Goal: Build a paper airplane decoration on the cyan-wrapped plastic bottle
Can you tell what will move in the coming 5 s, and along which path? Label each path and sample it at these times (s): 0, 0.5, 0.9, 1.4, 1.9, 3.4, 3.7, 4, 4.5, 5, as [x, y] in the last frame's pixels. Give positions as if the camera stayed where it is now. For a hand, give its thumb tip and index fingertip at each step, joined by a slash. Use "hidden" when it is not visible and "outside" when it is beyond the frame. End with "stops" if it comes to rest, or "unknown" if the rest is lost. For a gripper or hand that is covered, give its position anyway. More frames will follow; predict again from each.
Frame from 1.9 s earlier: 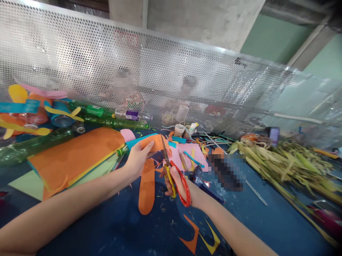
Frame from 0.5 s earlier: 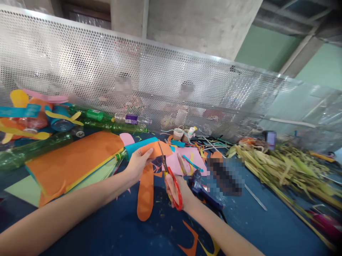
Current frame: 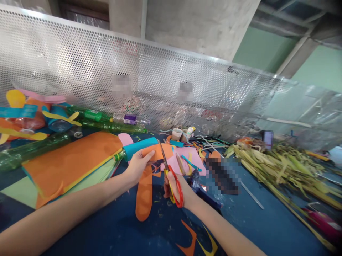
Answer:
red and yellow scissors: [169, 174] [174, 161] [176, 153] [176, 151] [176, 151] [176, 151] [176, 151] [176, 151] [174, 148] [186, 151]
small rounded orange paper piece: [154, 153] [153, 160] [155, 171] [159, 173] [163, 181] [167, 192] [164, 187] [162, 190] [161, 180] [159, 172]
rectangular orange paper offcut: [168, 151] [167, 159] [166, 160] [168, 160] [165, 161] stops
left hand: [157, 151]/[158, 149] [156, 157]/[155, 156] [156, 170]/[155, 166] [158, 172]/[156, 163] [156, 173]/[158, 170] [165, 182]/[166, 181] [163, 186]/[161, 182] [164, 184]/[163, 180] [163, 177]/[162, 177] [159, 170]/[162, 171]

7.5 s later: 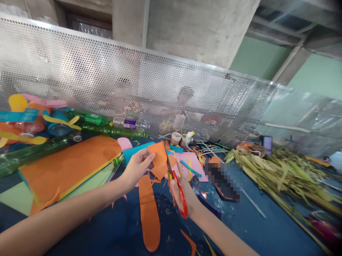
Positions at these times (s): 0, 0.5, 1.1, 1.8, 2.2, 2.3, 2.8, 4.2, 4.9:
red and yellow scissors: [174, 180] [173, 180] [172, 179] [173, 178] [180, 170] [188, 168] [186, 156] [182, 157] [182, 157]
small rounded orange paper piece: [158, 159] [158, 160] [158, 161] [160, 163] [160, 165] [161, 166] [163, 172] [167, 176] [167, 175]
left hand: [158, 153]/[160, 152] [158, 153]/[160, 152] [158, 155]/[160, 154] [160, 158]/[161, 159] [161, 160]/[161, 161] [161, 162]/[161, 163] [162, 169]/[164, 166] [164, 179]/[162, 178] [164, 175]/[162, 175]
right hand: [167, 179]/[158, 175] [167, 179]/[167, 192] [165, 180]/[162, 196] [165, 178]/[163, 189] [174, 165]/[171, 176] [186, 166]/[188, 172] [186, 157]/[186, 154] [171, 179]/[170, 181] [170, 181]/[169, 182]

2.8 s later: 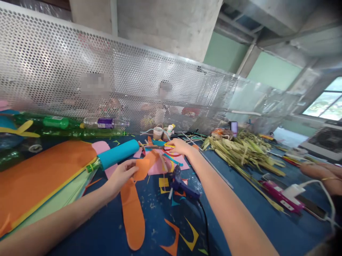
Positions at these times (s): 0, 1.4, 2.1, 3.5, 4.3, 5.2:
small rounded orange paper piece: [141, 169] [147, 172] [146, 172] [148, 185] stops
long rounded orange paper wing: [133, 211] [133, 211] [133, 211] [133, 200] stops
left hand: [142, 167]/[144, 163] [145, 175]/[143, 175] [145, 172]/[144, 172] [141, 200]/[147, 191] [143, 211]/[150, 200] [141, 194]/[143, 181]
right hand: [168, 150]/[168, 147] [152, 174]/[152, 176] [152, 176]/[151, 177] [171, 161]/[171, 162] [172, 153]/[171, 160] [163, 170]/[163, 170]

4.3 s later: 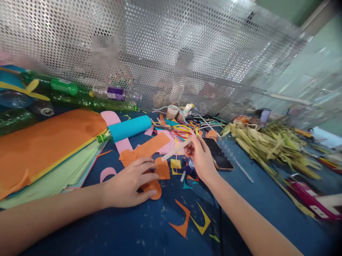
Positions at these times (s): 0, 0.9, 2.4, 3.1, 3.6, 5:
red and yellow scissors: [178, 131] [178, 131] [203, 138] [176, 163] hidden [173, 166]
small rounded orange paper piece: [162, 169] [162, 169] [163, 173] [151, 129] stops
wooden craft stick: [176, 150] [171, 145] [170, 149] [178, 147] stops
left hand: [153, 190]/[161, 181] [152, 173]/[155, 160] [161, 169]/[168, 153] [154, 126]/[155, 118] [152, 124]/[152, 114] [154, 127]/[154, 117]
right hand: [193, 135]/[190, 143] [177, 152]/[177, 152] [205, 126]/[186, 138] [172, 161]/[162, 164] unknown

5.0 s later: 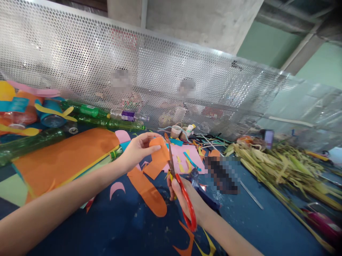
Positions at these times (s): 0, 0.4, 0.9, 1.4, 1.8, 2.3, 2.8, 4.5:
red and yellow scissors: [176, 182] [176, 182] [176, 181] [177, 180] [176, 179] [176, 181] [174, 182] [175, 152]
left hand: [161, 147]/[161, 138] [161, 147]/[160, 138] [160, 146]/[160, 137] [160, 145]/[159, 137] [160, 145]/[159, 138] [161, 147]/[160, 147] [163, 151]/[163, 153] [157, 152]/[156, 148]
right hand: [171, 178]/[169, 190] [171, 179]/[174, 194] [171, 179]/[176, 196] [170, 179]/[178, 196] [170, 178]/[179, 194] [167, 180]/[175, 193] [170, 184]/[168, 196] [176, 152]/[179, 153]

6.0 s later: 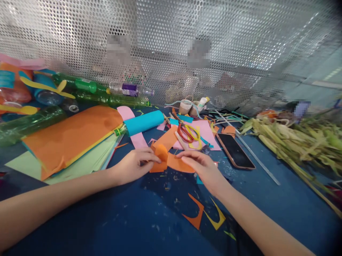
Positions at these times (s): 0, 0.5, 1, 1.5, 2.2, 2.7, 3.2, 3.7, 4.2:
small rounded orange paper piece: [159, 157] [156, 163] stops
small rounded orange paper piece: [180, 164] [170, 181] [175, 186] [172, 186] [168, 189] [168, 191] stops
left hand: [153, 162]/[162, 163] [151, 167]/[157, 167] [152, 175]/[157, 176] [149, 180]/[161, 174] [150, 179]/[161, 176] [152, 178]/[159, 181] [149, 178]/[160, 177] [149, 178]/[161, 176] [152, 178]/[159, 179]
right hand: [182, 157]/[178, 158] [174, 172]/[168, 172] [175, 178]/[172, 177] [170, 175]/[169, 176] [169, 177]/[166, 175] [168, 180]/[164, 179] stops

